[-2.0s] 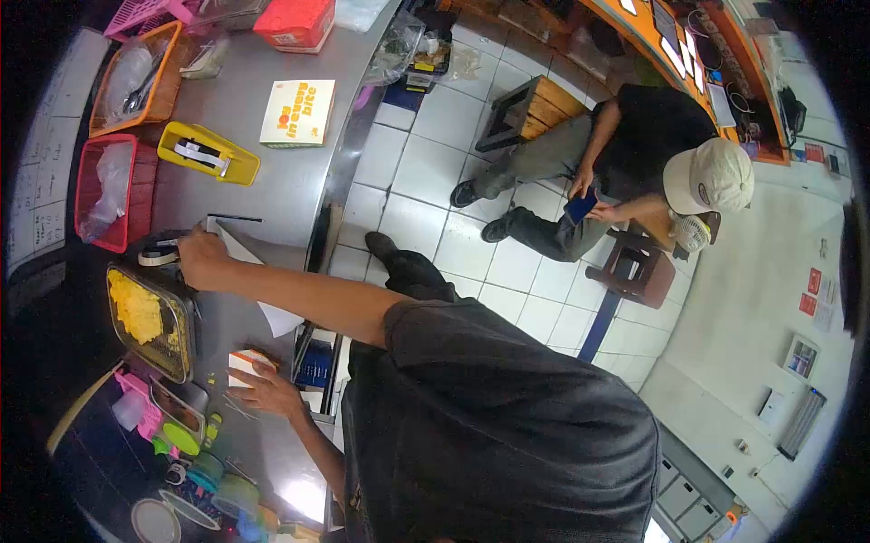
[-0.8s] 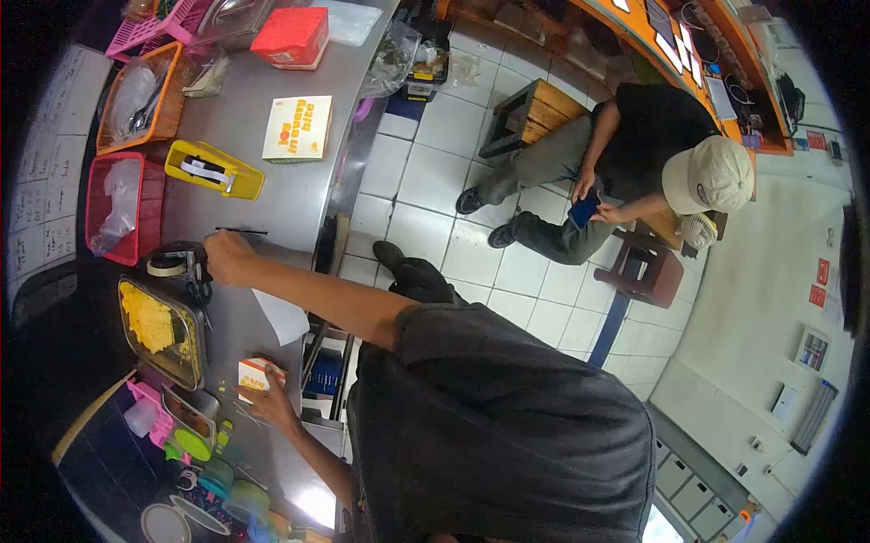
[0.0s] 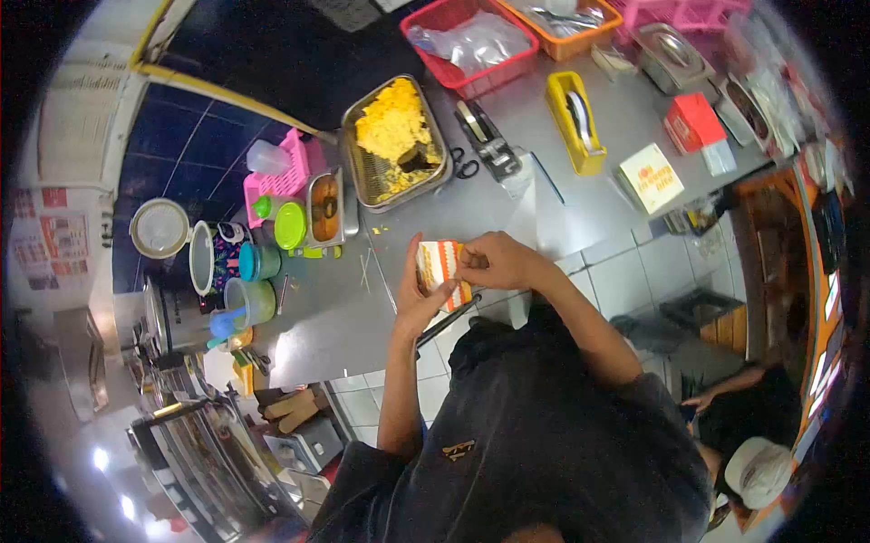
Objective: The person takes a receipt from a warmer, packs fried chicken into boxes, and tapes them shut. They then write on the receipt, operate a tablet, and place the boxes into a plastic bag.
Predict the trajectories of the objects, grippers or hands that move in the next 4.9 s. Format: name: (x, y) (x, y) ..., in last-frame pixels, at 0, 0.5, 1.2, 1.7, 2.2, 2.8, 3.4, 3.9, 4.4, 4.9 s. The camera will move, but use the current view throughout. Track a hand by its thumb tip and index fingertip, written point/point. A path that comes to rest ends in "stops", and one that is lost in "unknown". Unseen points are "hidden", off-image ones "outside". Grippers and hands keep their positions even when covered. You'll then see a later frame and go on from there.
white food box with orange striped sides: (443, 271) (443, 276) (417, 258) stops
white paper receipt: hidden hidden (166, 484) (166, 484) (224, 482) (331, 462) (444, 475) (528, 357) (569, 231) (580, 213)
left hand: (454, 279)/(421, 231) (437, 284)/(422, 255) (353, 437)/(343, 426) (360, 488)/(363, 488) unknown
right hand: (460, 277)/(469, 273) (451, 268)/(461, 270) (303, 434)/(304, 429) (206, 480)/(204, 479) unknown

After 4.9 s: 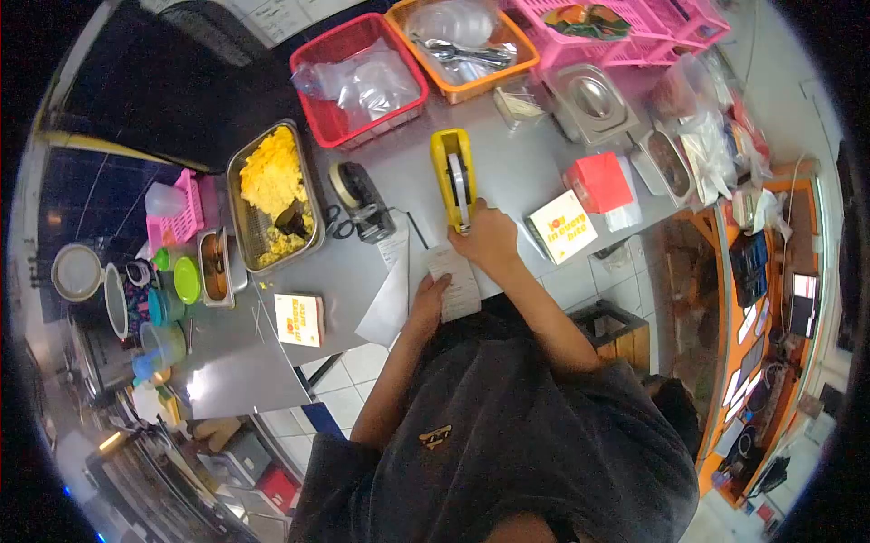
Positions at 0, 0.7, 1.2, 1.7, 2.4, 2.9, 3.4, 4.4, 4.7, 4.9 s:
white paper receipt: (453, 281) (458, 221) (467, 245) (472, 251) stops
thin blue pen: (417, 231) (419, 234) (514, 251) (518, 252) (514, 256) (516, 263) (514, 266) (498, 228) stops
left hand: (448, 271)/(452, 263) (470, 264)/(463, 251) (465, 287)/(453, 272) (462, 292)/(466, 267) (462, 292)/(465, 267) (462, 293)/(465, 267) (462, 293)/(464, 267) (456, 338)/(460, 327) (451, 329)/(452, 327) (460, 314)/(458, 311)
right hand: (453, 226)/(481, 210) (420, 242)/(437, 230) (480, 253)/(481, 250) (481, 251)/(489, 249) (483, 255)/(491, 255) (487, 261)/(494, 260) (487, 266)/(494, 264) (498, 242)/(511, 229) (545, 266)/(552, 259) (648, 256)/(652, 253)

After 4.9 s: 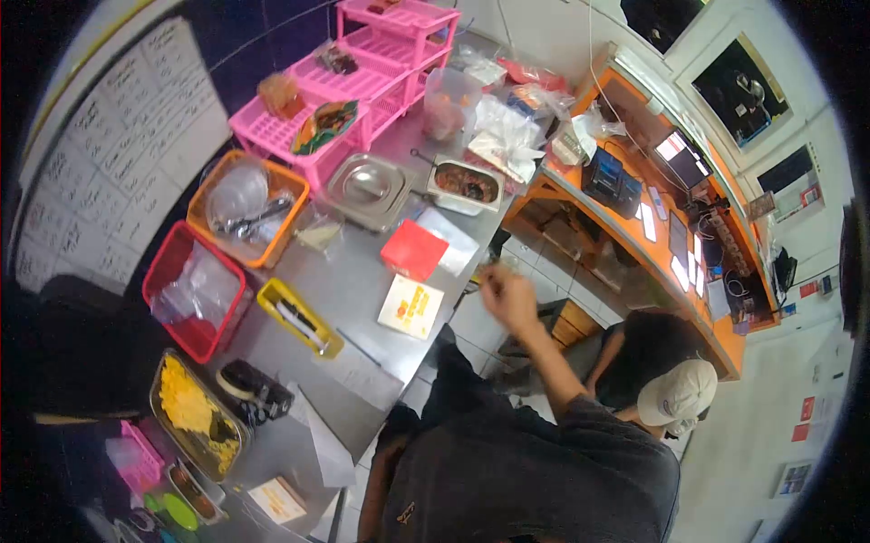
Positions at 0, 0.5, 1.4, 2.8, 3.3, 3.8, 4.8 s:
clear plastic bag: hidden (508, 118) (481, 143) (595, 248) (618, 240) (635, 238) (621, 214)
left hand: (397, 420)/(397, 417) (429, 345)/(423, 350) (452, 352)/(444, 357) (570, 251)/(571, 248) (607, 208)/(606, 220) (629, 214)/(619, 215) (640, 199)/(633, 197)
right hand: (486, 279)/(487, 274) (535, 114)/(534, 112) (492, 133)/(491, 130) (648, 209)/(644, 208) (658, 223)/(653, 224) (669, 245)/(666, 244) (672, 174)/(673, 171)

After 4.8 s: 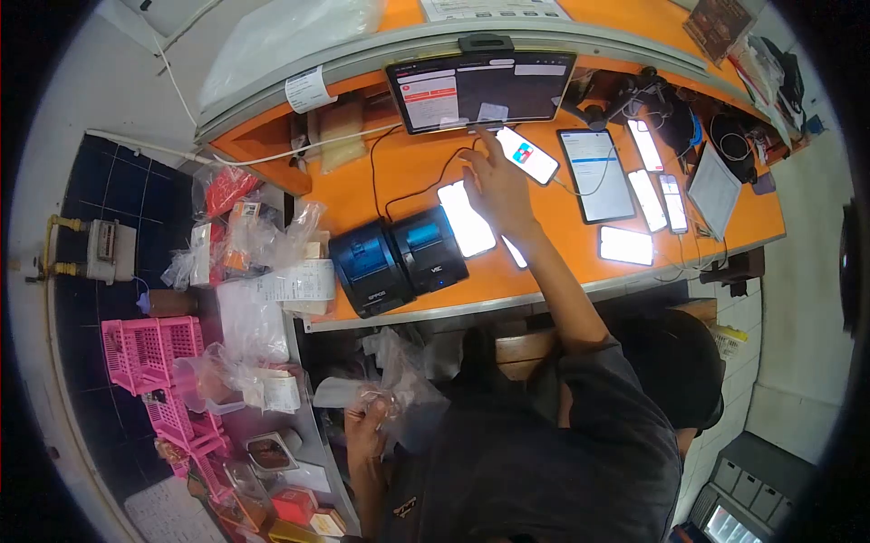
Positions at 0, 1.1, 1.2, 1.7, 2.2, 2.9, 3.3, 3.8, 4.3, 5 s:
clear plastic bag: (394, 391) (399, 347) (400, 348) (411, 364) (408, 370) (407, 368) (402, 370) (402, 373) (392, 372) (409, 386)
left hand: (380, 399)/(375, 388) (357, 381)/(348, 399) (356, 383)/(347, 401) (379, 397)/(368, 412) (387, 391)/(377, 407) (389, 388)/(379, 405) (390, 389)/(381, 405) (390, 392)/(380, 408) (390, 392)/(379, 408) (376, 432)/(371, 434)
right hand: (468, 169)/(467, 157) (457, 295)/(469, 292) (459, 289)/(471, 283) (466, 121)/(468, 101) (486, 182)/(491, 164) (484, 152)/(482, 128) (487, 139)/(486, 118) (455, 176)/(451, 159) (417, 364)/(407, 332) (462, 363)/(463, 356)

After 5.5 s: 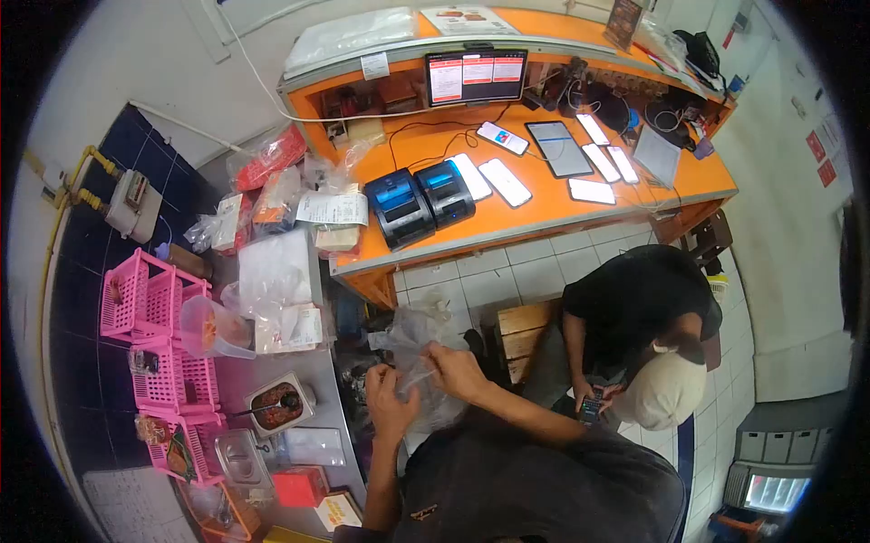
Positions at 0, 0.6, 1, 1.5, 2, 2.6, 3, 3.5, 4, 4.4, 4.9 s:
clear plastic bag: (421, 364) (447, 432) (455, 444) (456, 461) (454, 430) (451, 434) (416, 356) (452, 489) outside outside outside
left hand: (411, 380)/(403, 370) (408, 412)/(403, 410) (429, 425)/(424, 419) (444, 450)/(448, 434) (414, 415)/(406, 405) (399, 423)/(398, 417) (385, 438)/(386, 418) (404, 524)/(403, 515) outside outside outside
right hand: (423, 364)/(427, 354) (471, 392)/(479, 388) (471, 405)/(475, 393) (459, 433)/(467, 431) (489, 406)/(496, 402) (499, 383)/(502, 380) (522, 406)/(520, 395) (481, 441)/(474, 442) outside outside outside

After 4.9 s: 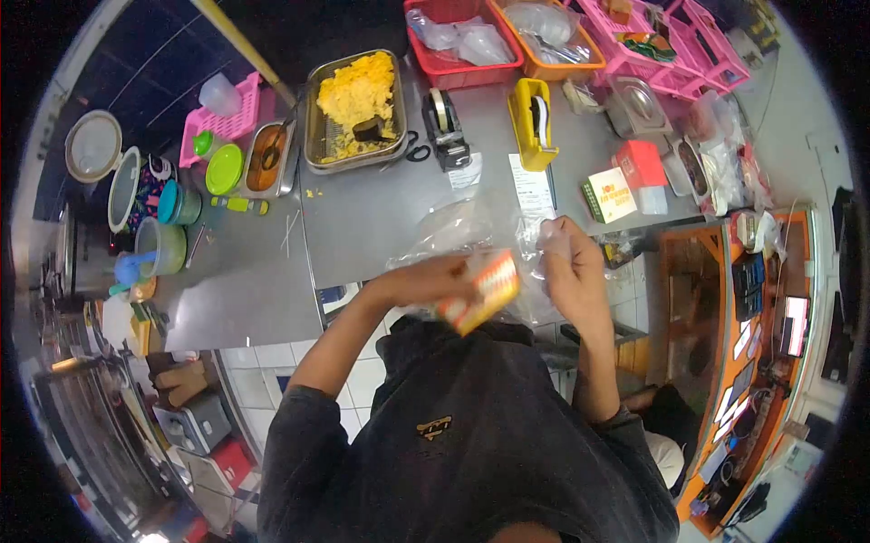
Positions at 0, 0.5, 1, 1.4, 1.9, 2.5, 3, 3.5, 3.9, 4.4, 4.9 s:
white food box with orange striped sides: (483, 291) (525, 232) (669, 174) (669, 174) (645, 179) (615, 187) hidden hidden hidden hidden hidden
white food box with green sides: (609, 195) (609, 195) (609, 195) (617, 195) (523, 235) (526, 229) (530, 219) (533, 214) (547, 202) (549, 195) (526, 217)
clear plastic bag: (469, 251) (512, 237) (558, 231) (566, 232) (547, 234) (543, 229) (547, 185) (529, 215) (555, 196) (565, 201) (540, 256)
left hand: (477, 292)/(484, 257) (526, 258)/(504, 204) (637, 201)/(626, 174) (622, 211)/(619, 161) (557, 258)/(536, 204) (519, 263)/(517, 191) (493, 251)/(469, 209) (494, 203)/(501, 184) (489, 215)/(491, 200) (557, 245)/(567, 214) (505, 262)/(500, 191)
right hand: (543, 233)/(540, 248) (585, 219)/(587, 218) (600, 244)/(607, 231) (599, 254)/(602, 253) (607, 240)/(606, 237) (605, 275)/(615, 251) (597, 228)/(597, 200) (503, 237)/(503, 215) (571, 249)/(576, 243) (554, 237)/(579, 180) (513, 240)/(508, 218)

